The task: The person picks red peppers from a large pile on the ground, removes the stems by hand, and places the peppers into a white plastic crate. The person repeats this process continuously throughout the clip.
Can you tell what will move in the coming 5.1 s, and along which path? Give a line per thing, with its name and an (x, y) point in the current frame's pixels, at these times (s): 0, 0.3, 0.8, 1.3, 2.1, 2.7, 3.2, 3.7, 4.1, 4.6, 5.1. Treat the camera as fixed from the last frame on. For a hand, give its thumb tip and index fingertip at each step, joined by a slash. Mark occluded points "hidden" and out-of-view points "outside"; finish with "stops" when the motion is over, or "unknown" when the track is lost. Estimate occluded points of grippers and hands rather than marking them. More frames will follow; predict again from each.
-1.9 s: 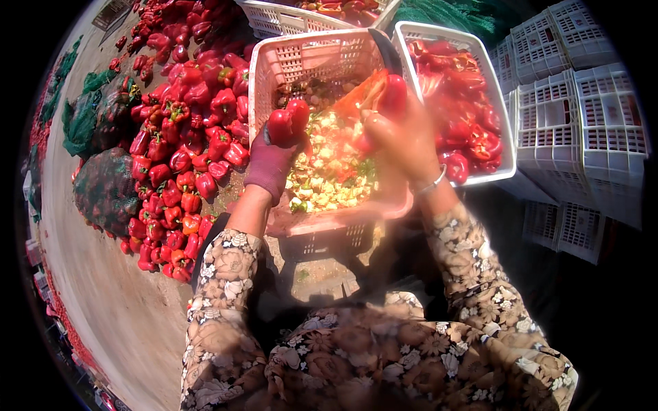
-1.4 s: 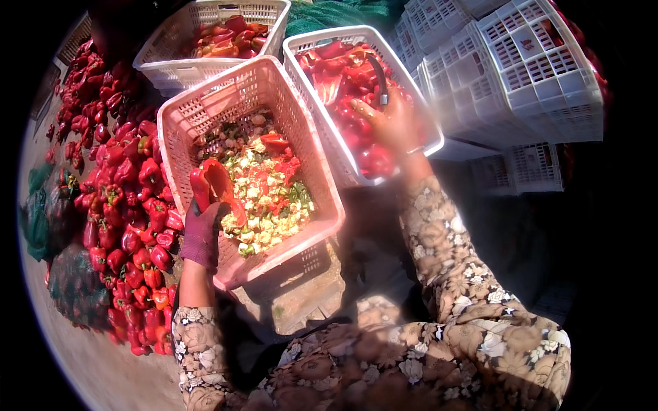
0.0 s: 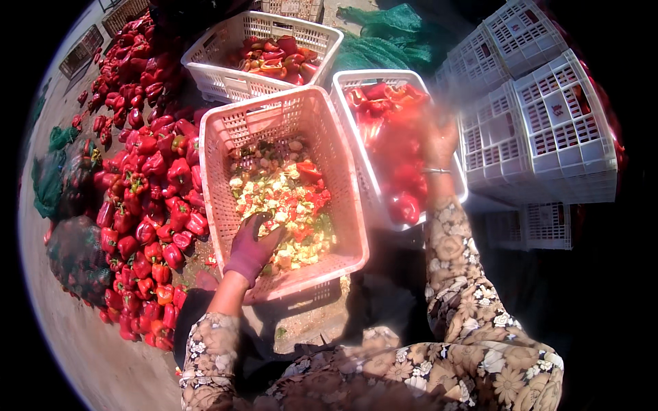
curved knife: (305, 182) (305, 188) (264, 234) (257, 235) (221, 224) (217, 248) (255, 172) (263, 166) (253, 184) (282, 155) (247, 186)
large red bell pepper: hidden hidden hidden (177, 224) (194, 219) (175, 201) (242, 220) (251, 209) (251, 230) (256, 195) (239, 223)
left hand: (282, 232)/(266, 217) (206, 217)/(202, 213) (185, 227)/(166, 211) (181, 222)/(171, 223) (192, 227)/(182, 205) (167, 205)/(175, 194) (230, 226)/(235, 209) (256, 230)/(232, 194) (236, 230)/(227, 206) (236, 225)/(231, 211) (246, 235)/(248, 221)
right hand: (429, 110)/(435, 107) (314, 209)/(316, 197) (277, 250)/(272, 234) (269, 254)/(268, 238) (233, 264)/(229, 237) (233, 274)/(228, 253) (248, 227)/(256, 186) (257, 230)/(263, 187) (266, 243)/(257, 208) (262, 220)/(278, 183) (248, 249)/(250, 206)

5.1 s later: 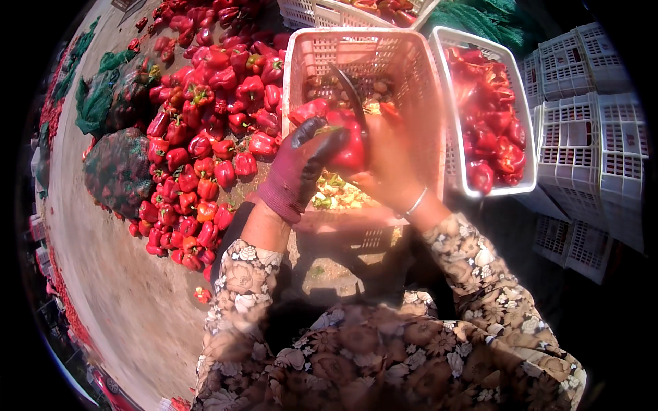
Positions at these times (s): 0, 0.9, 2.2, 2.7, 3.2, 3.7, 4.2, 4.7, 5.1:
curved knife: (353, 98) (358, 106) (366, 105) (419, 93) (498, 131) (536, 156) (516, 162) (510, 140) (539, 129)
large red bell pepper: (334, 134) (357, 144) (358, 156) (381, 147) (455, 143) (474, 146) (477, 156) hidden hidden
left hand: (340, 148)/(343, 135) (342, 165)/(345, 149) (347, 147)/(334, 124) (360, 142)/(353, 123) (443, 134)/(430, 117) (468, 151)/(458, 135) (478, 171)/(470, 153) (485, 178)/(487, 140) (433, 157)/(416, 138)
right hand: (336, 165)/(352, 119) (372, 145)/(377, 120) (389, 163)/(380, 137) (402, 137)/(402, 109) (517, 123)/(520, 117) (519, 164)/(526, 163) (506, 174)/(511, 171) (498, 165)/(495, 160) (526, 141)/(526, 138)

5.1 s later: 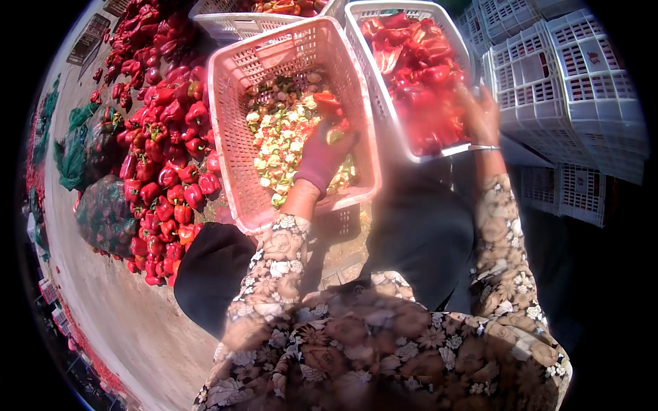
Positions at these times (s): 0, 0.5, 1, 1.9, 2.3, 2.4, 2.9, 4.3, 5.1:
curved knife: (474, 70) (377, 50) (442, 60) (493, 75) (487, 68) (493, 71) hidden (209, 129) (223, 94)
small red pepper scrap: (327, 102) (327, 102) (324, 102) (401, 70) hidden hidden hidden hidden hidden
long red bell pepper: hidden hidden hidden hidden hidden hidden (176, 171) (196, 146) (180, 134)
left hand: (357, 134)/(340, 119) (302, 123)/(299, 111) (326, 114)/(325, 102) (401, 90)/(400, 84) (396, 117)/(396, 110) (402, 114)/(403, 106) (187, 157)/(184, 156) (187, 159)/(181, 138) (169, 145)/(160, 132)
right hand: (461, 87)/(463, 85) (371, 79)/(375, 76) (419, 88)/(422, 84) (471, 96)/(464, 91) (473, 92)/(466, 89) (480, 94)/(471, 90) (412, 96)/(412, 93) (216, 165)/(232, 165) (212, 139)/(220, 128)

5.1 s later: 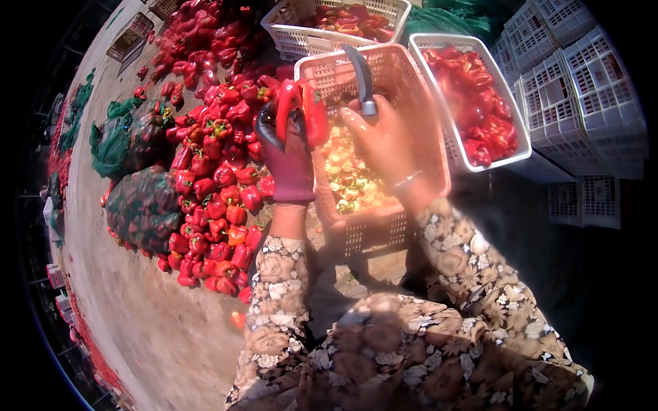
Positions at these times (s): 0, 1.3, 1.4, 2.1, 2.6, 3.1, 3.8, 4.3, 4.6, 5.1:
curved knife: (363, 82) (400, 83) (398, 81) (377, 84) (377, 111) (388, 112) (383, 97) (383, 93) (382, 90) (386, 96)
long red bell pepper: (300, 111) (371, 119) (363, 119) (370, 130) (341, 115) (343, 119) (360, 113) (354, 116) (350, 119) (370, 138)
left hand: (289, 116)/(274, 106) (364, 128)/(354, 111) (355, 124)/(349, 108) (357, 148)/(364, 114) (348, 121)/(343, 120) (362, 128)/(346, 122) (361, 124)/(346, 112) (364, 119)/(350, 111) (346, 125)/(327, 94) (360, 130)/(357, 109)
right hand: (347, 116)/(352, 110) (392, 109)/(388, 102) (391, 111)/(388, 102) (393, 109)/(380, 109) (370, 130)/(370, 131) (381, 119)/(379, 122) (381, 135)/(381, 110) (380, 121)/(382, 110) (382, 129)/(383, 108) (383, 132)/(382, 106)

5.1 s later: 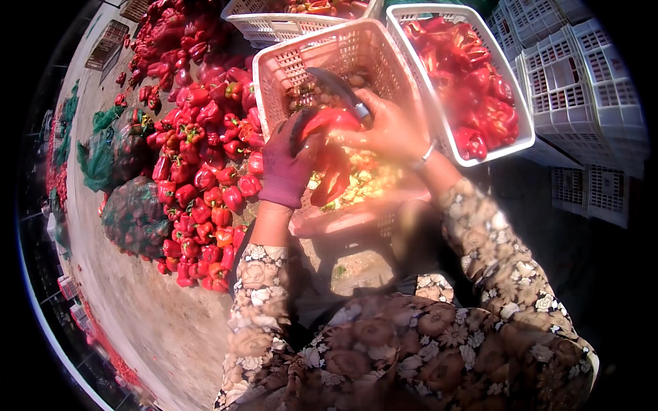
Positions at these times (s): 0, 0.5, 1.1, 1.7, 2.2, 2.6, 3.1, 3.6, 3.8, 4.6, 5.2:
curved knife: (344, 92) (342, 91) (354, 101) (342, 104) (344, 107) (365, 86) (380, 83) (422, 96) (457, 77) (484, 144) (502, 157)
long red bell pepper: (329, 146) (328, 151) (308, 163) (325, 158) (334, 147) (336, 128) (351, 124) (383, 112) (428, 101) (458, 45) (414, 33)
left hand: (316, 138)/(312, 112) (310, 131)/(305, 111) (290, 141)/(283, 122) (305, 136)/(300, 120) (344, 143)/(326, 115) (337, 133)/(333, 122) (342, 137)/(340, 120) (373, 103)/(361, 92) (424, 93)/(414, 81) (464, 48)/(458, 40) (421, 38)/(400, 29)
right hand: (342, 138)/(342, 106) (333, 135)/(336, 109) (361, 133)/(372, 113) (346, 132)/(348, 115) (361, 137)/(358, 112) (368, 121)/(363, 104) (385, 127)/(381, 114) (422, 110)/(426, 107) (457, 102)/(452, 101) (485, 159)/(484, 157) (500, 170)/(497, 175)

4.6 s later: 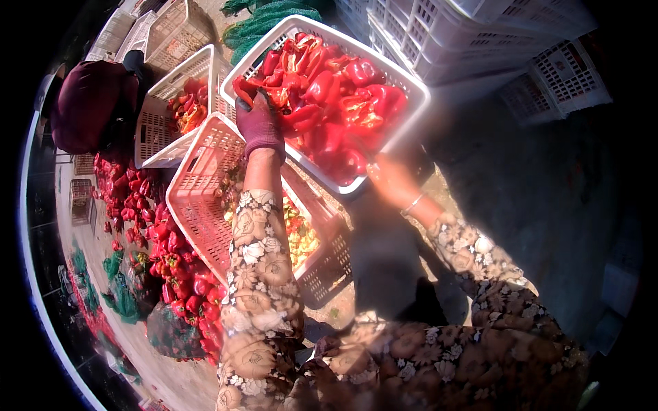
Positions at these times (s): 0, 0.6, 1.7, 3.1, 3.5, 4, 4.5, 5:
curved knife: (363, 152) (394, 148) (236, 253) (192, 269) (201, 279) (191, 265) (181, 249) (185, 248)
long red bell pepper: (257, 95) (244, 98) hidden hidden hidden hidden hidden hidden
red bell pepper with green stem: hidden hidden (225, 289) (177, 278) (173, 279) (180, 280) (182, 283) (188, 279)
left hand: (260, 93)/(256, 87) (249, 100)/(234, 103) (233, 286)/(222, 296) (190, 276)/(178, 265) (170, 276)/(173, 264) (168, 275)/(173, 263) (181, 276)/(178, 265) (197, 278)/(192, 265)
right hand: (370, 169)/(372, 163) (397, 165)/(400, 171) (247, 269)/(246, 260) (214, 287)/(213, 278) (217, 292)/(216, 284) (225, 282)/(223, 276) (203, 286)/(196, 260) (209, 282)/(193, 249)

